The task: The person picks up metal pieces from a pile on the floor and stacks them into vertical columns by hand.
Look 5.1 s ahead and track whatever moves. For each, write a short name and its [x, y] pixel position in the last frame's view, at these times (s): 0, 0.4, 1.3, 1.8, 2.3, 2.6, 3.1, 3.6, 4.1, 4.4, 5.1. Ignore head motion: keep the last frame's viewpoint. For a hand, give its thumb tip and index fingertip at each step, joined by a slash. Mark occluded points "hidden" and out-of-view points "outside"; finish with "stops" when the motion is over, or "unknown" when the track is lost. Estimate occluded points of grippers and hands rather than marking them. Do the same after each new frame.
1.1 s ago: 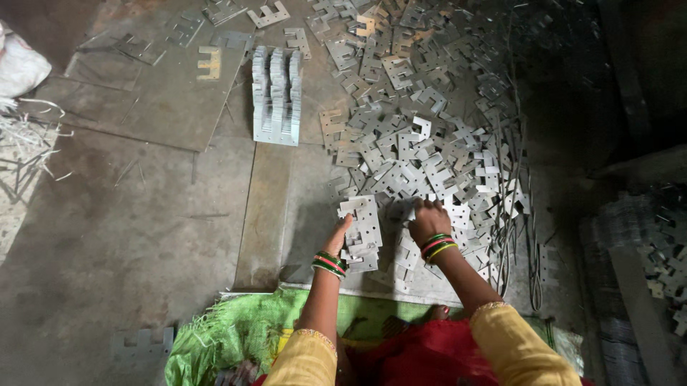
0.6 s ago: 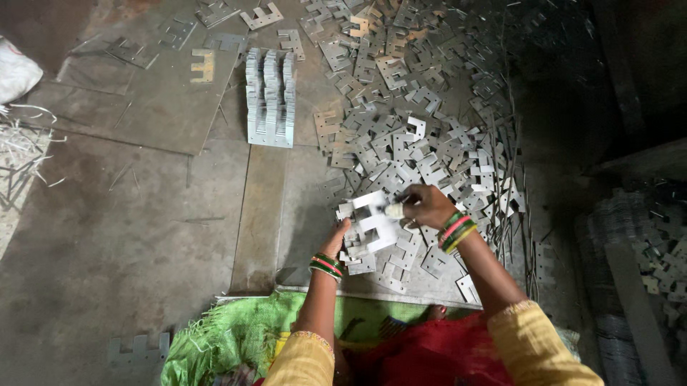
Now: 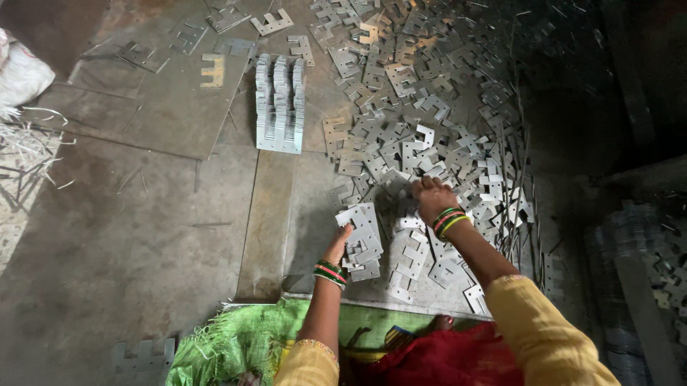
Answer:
grey E-shaped metal plate: [408, 195] [367, 232] hidden hidden hidden hidden hidden hidden hidden hidden hidden
grey E-shaped metal plate: hidden hidden [438, 219] [441, 223] [392, 217] [374, 233] [367, 230] hidden hidden hidden hidden
grey E-shaped metal plate: hidden hidden hidden hidden hidden hidden [433, 230] [374, 228] hidden hidden hidden
grey E-shaped metal plate: hidden hidden hidden hidden hidden hidden hidden hidden hidden [433, 230] [418, 220]
left hand: [348, 226]/[356, 221] [350, 224]/[363, 227] [360, 229]/[365, 223] [357, 228]/[360, 220] [363, 226]/[369, 219] [350, 219]/[362, 224] [357, 225]/[363, 223] stops
right hand: [426, 200]/[421, 196] [431, 203]/[438, 188] [453, 220]/[442, 202] [459, 223]/[452, 217] [405, 220]/[404, 214] [403, 224]/[398, 219] [438, 241]/[447, 235] [444, 242]/[432, 238] [444, 242]/[432, 239] [445, 230]/[444, 212] [435, 218]/[429, 208]

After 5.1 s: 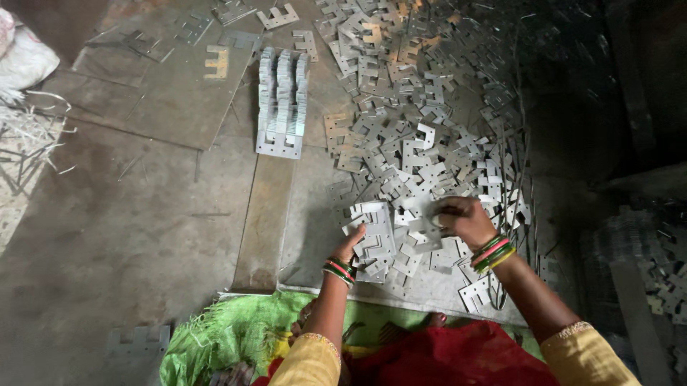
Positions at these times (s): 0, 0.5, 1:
grey E-shaped metal plate: [421, 220] [370, 230] hidden
grey E-shaped metal plate: hidden [405, 245] [366, 222]
right hand: [438, 218]/[432, 208] [427, 253]/[405, 249] [409, 218]/[385, 218]

